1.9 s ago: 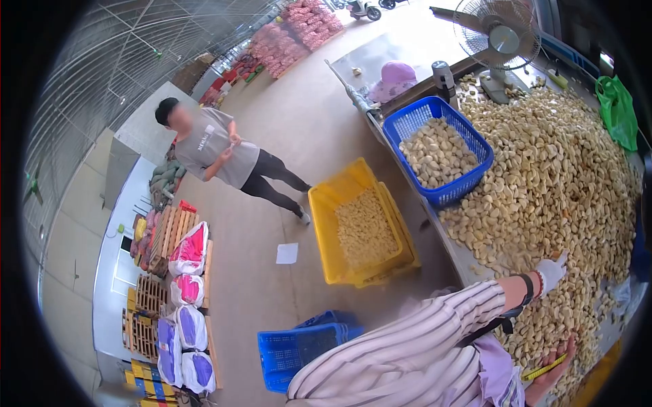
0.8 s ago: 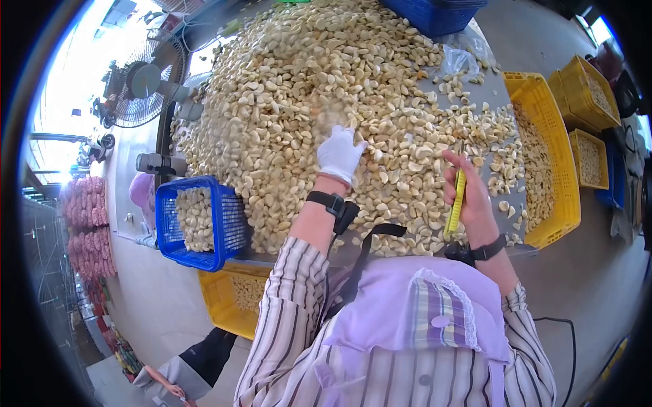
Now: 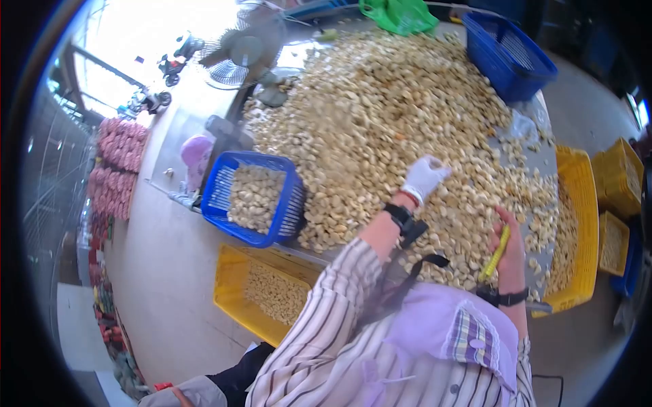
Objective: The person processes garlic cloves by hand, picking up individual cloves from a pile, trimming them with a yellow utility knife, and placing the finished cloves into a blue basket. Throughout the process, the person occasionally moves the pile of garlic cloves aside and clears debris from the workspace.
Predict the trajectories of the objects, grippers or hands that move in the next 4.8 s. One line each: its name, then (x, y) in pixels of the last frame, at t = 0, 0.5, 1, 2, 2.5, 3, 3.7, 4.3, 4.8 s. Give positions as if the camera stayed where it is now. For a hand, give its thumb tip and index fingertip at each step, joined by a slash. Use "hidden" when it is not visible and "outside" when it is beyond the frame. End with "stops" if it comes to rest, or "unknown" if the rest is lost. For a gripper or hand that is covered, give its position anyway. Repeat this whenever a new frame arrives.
yellow utility knife: (498, 250) (495, 253) (492, 256) (493, 263) (498, 268) (496, 263) (483, 272) (474, 276) (474, 274)
pale garlic clove: (446, 171) (438, 196) (377, 151) hidden hidden hidden (443, 216) (453, 226) (465, 228)
left hand: (450, 172)/(439, 166) (439, 199)/(441, 194) (372, 162)/(374, 150) (263, 94)/(271, 68) (206, 40)/(209, 27) (212, 65)/(215, 51) (439, 225)/(438, 201) (455, 230)/(452, 232) (458, 230)/(458, 228)
right hand: (511, 213)/(498, 208) (507, 215)/(497, 209) (505, 216)/(495, 208) (510, 230)/(504, 212) (518, 230)/(509, 219) (511, 228)/(501, 230) (483, 251)/(484, 218) (468, 256)/(467, 220) (475, 246)/(468, 221)

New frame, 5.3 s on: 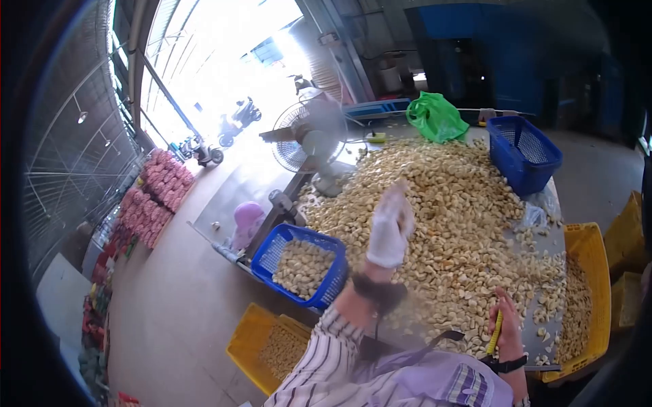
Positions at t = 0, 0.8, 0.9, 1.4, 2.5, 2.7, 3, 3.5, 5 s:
yellow utility knife: (495, 332) (502, 326) (502, 325) (503, 327) (499, 319) (500, 325) (498, 329) hidden (494, 319)
left hand: (395, 197)/(403, 185) (427, 265)/(435, 270) (437, 278)/(443, 283) (462, 267)/(460, 263) (494, 292)/(491, 285) (496, 295)/(495, 291) (498, 298)/(495, 293) (466, 272)/(469, 266) (484, 296)/(482, 296)
right hand: (502, 299)/(498, 290) (513, 296)/(504, 294) (512, 297)/(504, 295) (514, 295)/(506, 295) (499, 303)/(504, 285) (499, 304)/(504, 286) (499, 305)/(500, 289) (511, 297)/(504, 295) (490, 306)/(491, 290)

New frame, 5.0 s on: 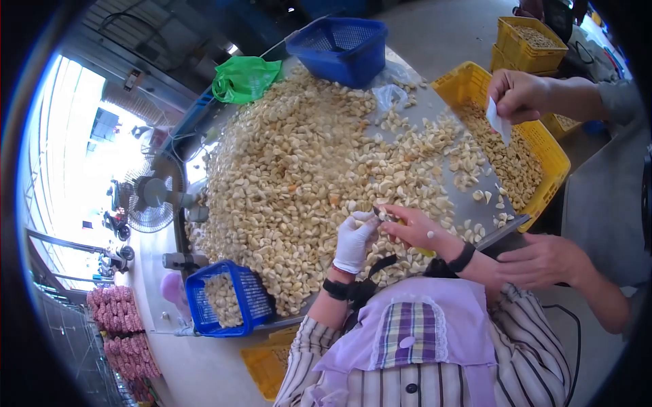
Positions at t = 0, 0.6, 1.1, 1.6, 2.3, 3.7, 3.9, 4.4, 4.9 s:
yellow utility knife: (405, 234) (406, 200) (458, 157) (470, 139) (481, 140) hidden hidden (457, 176) (453, 183)
small handful of garlic cloves: (371, 218) (375, 217) (364, 222) (363, 224) (368, 227) (370, 167) (373, 154) stops
left hand: (377, 219)/(375, 219) (369, 217)/(373, 215) (357, 225)/(363, 208) (355, 229)/(362, 213) (359, 230)/(367, 216) (361, 163)/(366, 161) (366, 150)/(370, 147) stops
right hand: (388, 227)/(380, 208) (397, 202)/(393, 180) (455, 115)/(441, 119) (515, 171)/(501, 169) (487, 206)/(484, 191) (427, 165)/(416, 157) (410, 190)/(397, 192) (404, 206)/(396, 201) (397, 222)/(386, 208)

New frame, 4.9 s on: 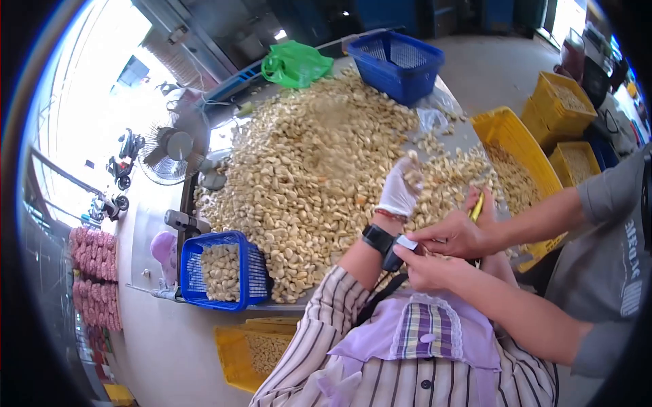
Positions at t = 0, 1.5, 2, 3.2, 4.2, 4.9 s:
yellow utility knife: (477, 207) (466, 222) (468, 222) (427, 233) (417, 238) (420, 235)
small handful of garlic cloves: (413, 165) (105, 228) (305, 217) hidden hidden hidden
left hand: (406, 160)/(410, 158) (101, 224)/(105, 227) (290, 213)/(296, 206) (356, 205)/(359, 203) (355, 215)/(360, 213) (381, 238)/(383, 239)
right hand: (420, 230)/(414, 215) (475, 196)/(463, 196) (473, 189)/(461, 190) (420, 201)/(411, 199) (408, 212)/(400, 204) (411, 208)/(405, 203)

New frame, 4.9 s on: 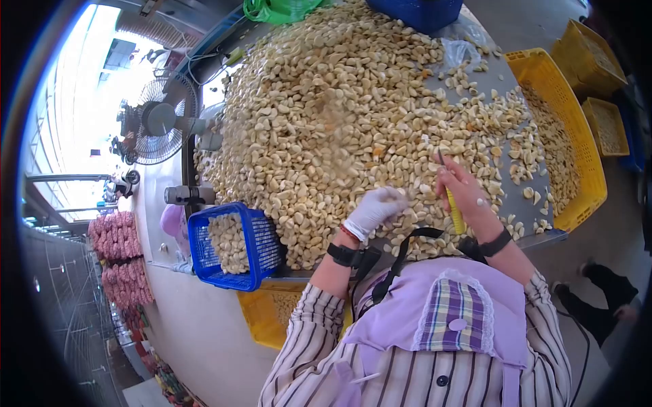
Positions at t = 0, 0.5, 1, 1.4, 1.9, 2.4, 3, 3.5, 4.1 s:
yellow utility knife: (452, 203) (452, 205) (452, 207) (419, 211) (422, 210) (453, 206) (448, 212) (442, 216) (426, 220)
pale garlic clove: hidden hidden hidden (388, 190) (399, 201) (196, 231) hidden hidden hidden
pale garlic clove: hidden hidden hidden hidden hidden hidden hidden (372, 212) (404, 206)
left hand: (405, 204)/(408, 204) (357, 178)/(351, 171) (331, 179)/(323, 169) (384, 200)/(385, 186) (392, 209)/(395, 195) (198, 234)/(195, 230) (355, 200)/(350, 202) (368, 218)/(371, 211) (393, 213)/(396, 204)
right hand: (443, 170)/(435, 160) (440, 170)/(431, 165) (437, 170)/(429, 168) (405, 216)/(403, 179) (406, 216)/(395, 184) (440, 169)/(430, 157) (431, 178)/(422, 171) (422, 189)/(416, 175) (410, 232)/(402, 191)

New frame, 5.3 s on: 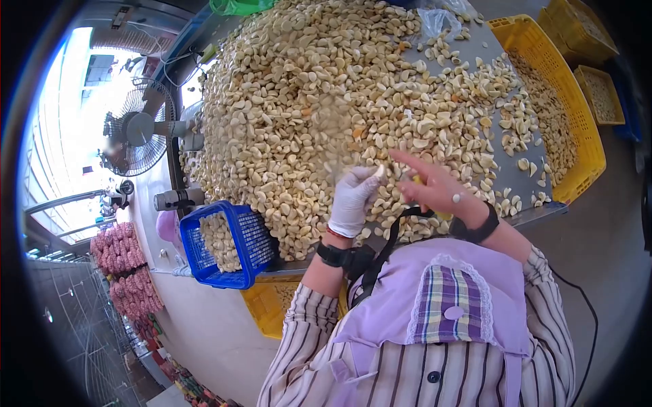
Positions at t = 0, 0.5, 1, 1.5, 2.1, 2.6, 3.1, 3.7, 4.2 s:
yellow utility knife: (424, 189) (447, 186) (461, 180) (473, 177) (473, 177) (470, 175) (471, 166) (442, 148) (454, 164)
pale garlic clove: (380, 172) (359, 188) hidden hidden hidden hidden hidden hidden hidden
pale garlic clove: hidden hidden hidden hidden hidden hidden (388, 100) (411, 121) (427, 126)
left hand: (375, 176)/(380, 177) (345, 184)/(363, 174) (367, 162)/(372, 163) (401, 174)/(396, 168) (377, 144)/(383, 143) (384, 137)/(383, 138) (391, 98)/(385, 97) (411, 120)/(417, 123) (413, 118)/(422, 123)
right hand: (404, 180)/(397, 146) (422, 153)/(413, 138) (448, 139)/(436, 131) (464, 128)/(451, 123) (470, 129)/(456, 126) (463, 131)/(450, 128) (465, 123)/(453, 123) (429, 151)/(424, 118) (436, 138)/(429, 120)

